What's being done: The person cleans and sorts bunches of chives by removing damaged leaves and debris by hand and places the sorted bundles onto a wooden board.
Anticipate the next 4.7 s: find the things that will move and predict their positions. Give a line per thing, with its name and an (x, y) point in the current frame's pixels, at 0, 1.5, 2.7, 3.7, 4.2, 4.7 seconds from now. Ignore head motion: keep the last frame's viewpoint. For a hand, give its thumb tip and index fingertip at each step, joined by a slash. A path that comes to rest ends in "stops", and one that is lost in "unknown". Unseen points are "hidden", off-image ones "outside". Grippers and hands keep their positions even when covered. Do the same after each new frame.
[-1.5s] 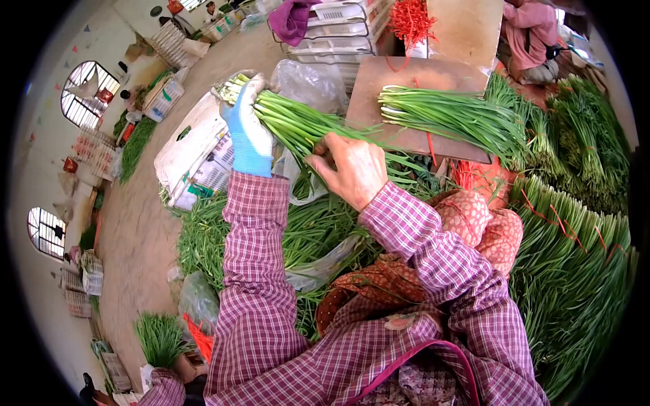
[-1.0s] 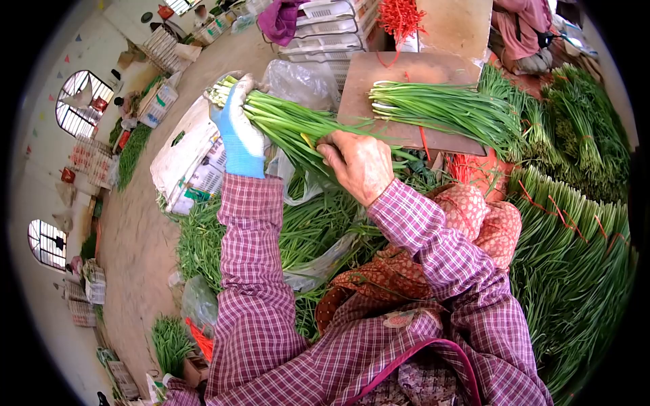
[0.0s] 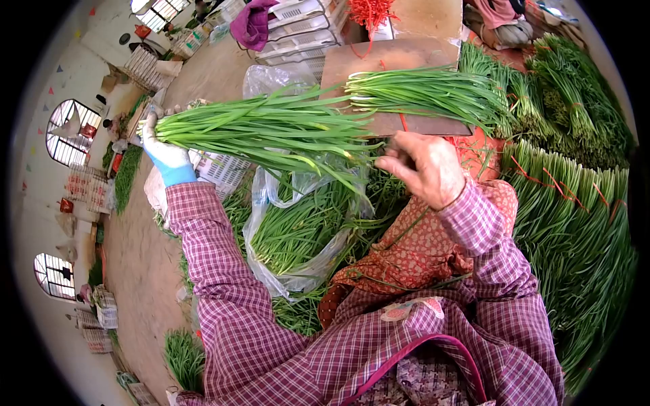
bunch of green chives: (249, 129) (260, 131) (269, 129) (258, 153) (266, 154) (315, 128)
left hand: (150, 115)/(159, 113) (155, 109)/(161, 111) (156, 115)/(166, 120) (135, 144)/(136, 146) (140, 139)/(141, 144) (279, 96)/(256, 81)
right hand: (381, 163)/(397, 159) (375, 172)/(390, 160) (331, 142)/(337, 131) (394, 154)/(396, 144) (389, 143)/(393, 139) (296, 183)/(307, 80)

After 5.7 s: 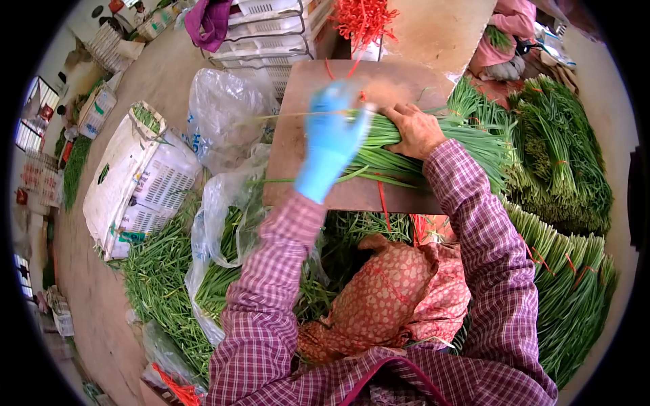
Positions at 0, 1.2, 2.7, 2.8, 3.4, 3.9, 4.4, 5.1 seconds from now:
bunch of green chives: (391, 145) (383, 140) (395, 144) (393, 143) (393, 143) (393, 142) (393, 142) (379, 138)
left hand: (365, 105)/(357, 83) (360, 273)/(363, 257) (343, 152)/(338, 146) (341, 123)/(335, 122) (331, 117)/(323, 119) (326, 137)/(324, 130) (331, 111)/(317, 110) (361, 284)/(364, 257)
right hand: (389, 148)/(381, 113) (377, 146)/(385, 102) stops

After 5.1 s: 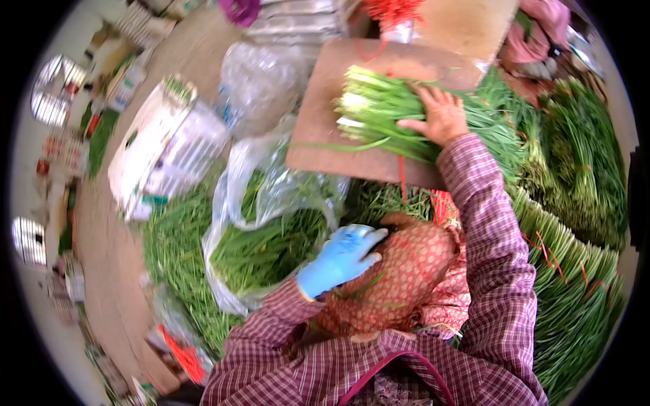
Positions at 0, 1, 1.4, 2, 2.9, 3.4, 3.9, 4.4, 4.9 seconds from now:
bunch of green chives: (408, 115) (423, 119) stops
bunch of green chives: hidden hidden hidden hidden (242, 248) (223, 232) (234, 227) (240, 231) (248, 223)
left hand: (379, 256)/(384, 229) (216, 262)/(201, 262) (197, 244)/(200, 243) (204, 255)/(203, 253) (198, 278)/(196, 269) (238, 255)/(203, 239) (232, 232)/(199, 207) (240, 214)/(236, 200) (277, 217)/(253, 190)
right hand: (398, 126)/(412, 82) (237, 265)/(226, 242) (229, 249)/(221, 221) (244, 253)/(232, 228) (229, 258)/(215, 248) (215, 236)/(204, 214) (239, 224)/(220, 170) (220, 232)/(210, 208) (226, 220)/(216, 197)

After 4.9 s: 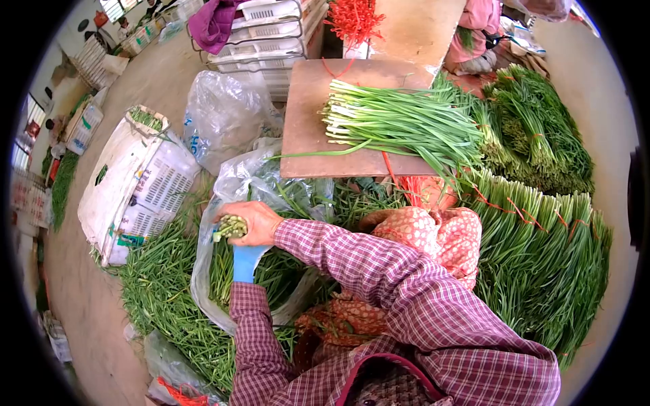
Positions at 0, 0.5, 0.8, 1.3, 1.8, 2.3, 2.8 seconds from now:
bunch of green chives: (249, 246) (292, 152) (337, 204) (349, 293) (343, 297) (319, 275) (318, 274)
left hand: (273, 238)/(242, 214) (278, 242)/(263, 221) (230, 273)/(224, 262) (322, 317)/(337, 287) (338, 342)/(348, 312) (344, 321)/(341, 295) (346, 321)/(338, 293)
right hand: (233, 242)/(218, 218) (369, 36)/(342, 8) (385, 104)/(372, 85) (353, 203)/(322, 173) (392, 242)/(344, 208) (326, 270)/(334, 210) (346, 260)/(363, 250)

